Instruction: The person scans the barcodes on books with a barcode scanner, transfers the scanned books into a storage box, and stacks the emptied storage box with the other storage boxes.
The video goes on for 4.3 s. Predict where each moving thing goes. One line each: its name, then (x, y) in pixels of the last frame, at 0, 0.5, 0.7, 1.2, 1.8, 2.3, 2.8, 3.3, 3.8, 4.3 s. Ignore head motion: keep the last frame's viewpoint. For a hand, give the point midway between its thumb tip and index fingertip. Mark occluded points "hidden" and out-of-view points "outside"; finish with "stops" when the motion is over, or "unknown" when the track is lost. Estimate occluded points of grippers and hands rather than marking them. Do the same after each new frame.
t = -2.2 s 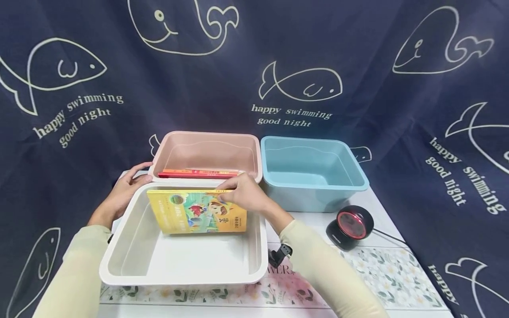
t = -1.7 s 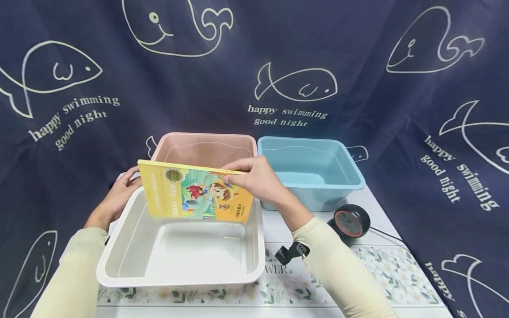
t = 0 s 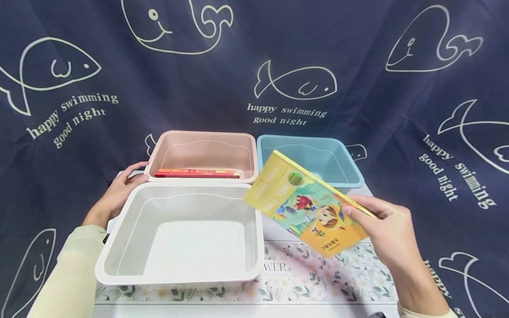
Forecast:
yellow illustrated book: (309, 205) (334, 237) (334, 254) (335, 271) (336, 272) (332, 230) (313, 189) (289, 158) (258, 140) (226, 136)
right hand: (349, 203) (374, 237) (375, 253) (370, 272) (373, 273) (373, 229) (357, 183) (327, 147) (288, 124) (253, 120)

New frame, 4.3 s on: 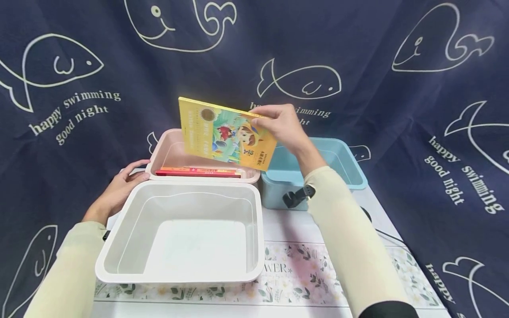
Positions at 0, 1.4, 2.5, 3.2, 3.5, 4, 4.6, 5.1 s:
yellow illustrated book: (227, 135) (192, 161) (193, 166) (195, 167) stops
left hand: (152, 169) (151, 168) (151, 168) (152, 168) (146, 170) (117, 209) (120, 233) (117, 234)
right hand: (255, 119) (215, 158) (216, 168) (217, 168) (219, 157) (253, 191) (263, 238) (263, 238)

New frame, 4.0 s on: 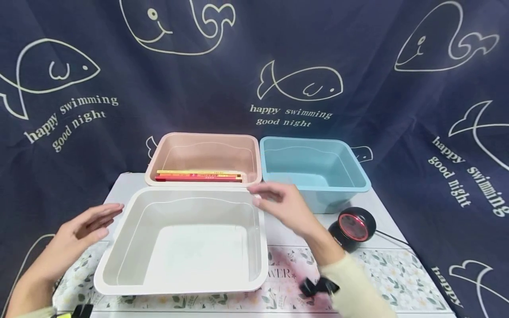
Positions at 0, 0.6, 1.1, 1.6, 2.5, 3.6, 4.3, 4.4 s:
white plastic storage box: (185, 240) (185, 240) (185, 240) (185, 241) (232, 225) (304, 164) (318, 146) (319, 145)
left hand: (115, 217) (119, 241) (116, 242) (115, 244) (141, 223) (225, 146) (259, 125) (261, 124)
right hand: (255, 196) (265, 244) (265, 245) (265, 245) (331, 223) (397, 151) (396, 132) (396, 131)

